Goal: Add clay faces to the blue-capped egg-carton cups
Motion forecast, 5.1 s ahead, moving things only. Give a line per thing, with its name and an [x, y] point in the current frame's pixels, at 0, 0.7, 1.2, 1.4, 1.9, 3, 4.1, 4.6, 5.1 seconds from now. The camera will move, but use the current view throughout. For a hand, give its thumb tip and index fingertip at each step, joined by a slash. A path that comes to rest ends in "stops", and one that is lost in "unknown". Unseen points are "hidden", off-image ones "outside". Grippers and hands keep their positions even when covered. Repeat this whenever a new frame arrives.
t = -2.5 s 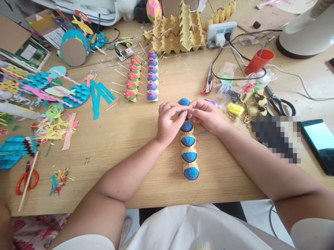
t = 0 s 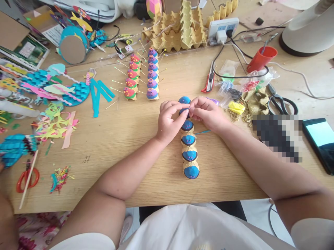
left hand: [186, 109]/[188, 107] [184, 107]/[186, 106] [184, 106]/[185, 107] [184, 106]/[184, 106] [184, 104]/[184, 104] [181, 103]/[184, 104] [183, 104]/[186, 105] [184, 105]/[188, 104] [178, 104]/[178, 92]
right hand: [185, 109]/[191, 110] [188, 107]/[190, 107] [184, 109]/[187, 112] [185, 109]/[187, 111] [190, 104]/[192, 100] [191, 102]/[194, 99] [182, 108]/[187, 109] [182, 109]/[187, 110] [187, 103]/[190, 107]

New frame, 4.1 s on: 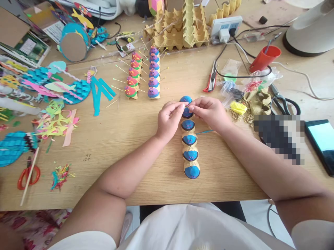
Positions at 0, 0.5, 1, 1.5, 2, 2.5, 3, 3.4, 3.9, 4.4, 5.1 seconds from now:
left hand: [185, 104]/[188, 104] [185, 104]/[190, 104] [179, 103]/[180, 92] [180, 103]/[182, 92] [185, 104]/[186, 102] [187, 106]/[188, 105] [186, 106]/[188, 104] [184, 104]/[185, 101] [184, 104]/[187, 101] [184, 104]/[187, 101] [177, 102]/[180, 98]
right hand: [184, 108]/[189, 109] [183, 108]/[188, 110] [189, 103]/[191, 106] [191, 103]/[191, 105] [186, 106]/[190, 109] [186, 107]/[189, 110] [187, 107]/[190, 109] [185, 107]/[191, 108] [184, 107]/[193, 107] [184, 107]/[193, 107] [200, 89]/[202, 105]

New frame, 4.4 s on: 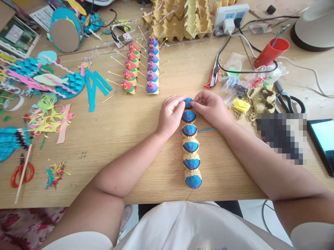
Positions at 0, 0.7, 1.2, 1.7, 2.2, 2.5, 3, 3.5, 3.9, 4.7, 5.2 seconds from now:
thin wooden toothpick: hidden [201, 100] [200, 103] [198, 108] [199, 105] [200, 105] [202, 104] [203, 109] [196, 116] [192, 118] [191, 118]
left hand: [185, 101]/[188, 97] [177, 98]/[180, 94] [177, 99]/[176, 92] [175, 98]/[173, 93] [173, 98]/[171, 92] [171, 96]/[169, 91] [176, 96]/[174, 89] [175, 108]/[178, 106] [193, 120]/[192, 113] [191, 118]/[191, 115] [191, 118]/[191, 118]
right hand: [185, 103]/[194, 104] [202, 85]/[204, 101] [200, 93]/[202, 105] [199, 94]/[200, 103] [196, 97]/[202, 100] [199, 96]/[203, 98] [199, 93]/[206, 95] [201, 102]/[204, 114] [198, 111]/[199, 124] [190, 118]/[194, 121] [190, 118]/[195, 122]

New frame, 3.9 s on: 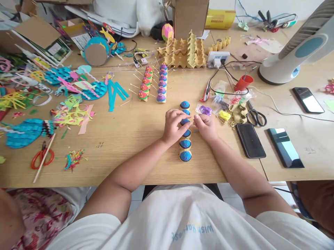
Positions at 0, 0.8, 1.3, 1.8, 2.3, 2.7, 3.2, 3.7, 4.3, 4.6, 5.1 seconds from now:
thin wooden toothpick: [193, 119] [190, 120] [190, 120] [190, 119] [193, 117] [195, 118] [190, 118] [196, 112] [193, 113] [191, 112] [189, 114]
left hand: [191, 121]/[190, 117] [189, 120]/[189, 119] [189, 121]/[189, 121] [188, 119]/[188, 120] [188, 118]/[188, 117] [187, 118]/[189, 117] [184, 119]/[190, 118] [184, 116]/[188, 116] [179, 111]/[184, 113] [181, 112]/[184, 114] [186, 115]/[186, 113]
right hand: [195, 114]/[195, 125] [190, 119]/[191, 123] [189, 119]/[192, 123] [190, 115]/[192, 122] [194, 115]/[196, 113] [197, 111]/[196, 117] [189, 118]/[191, 121] [194, 106]/[198, 116] [192, 108]/[192, 116] [191, 108]/[190, 116] [191, 109]/[189, 120]

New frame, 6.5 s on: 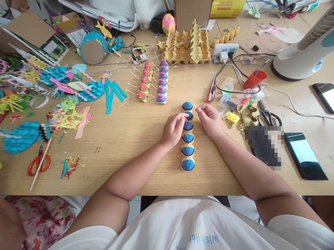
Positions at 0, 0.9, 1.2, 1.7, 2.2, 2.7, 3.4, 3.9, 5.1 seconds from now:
egg-carton strip with blue clay caps: [188, 136] [188, 146] stops
thin wooden toothpick: [196, 110] [191, 114] [189, 117] [188, 117] [187, 117] [188, 117] [189, 116] [187, 117] [189, 115]
right hand: [196, 107]/[198, 112] [187, 114]/[191, 117] [186, 116]/[189, 119] [185, 117]/[187, 120] [187, 118]/[187, 120] [187, 117]/[187, 119] [187, 116]/[188, 118] [186, 116]/[187, 119] [188, 114]/[190, 116]

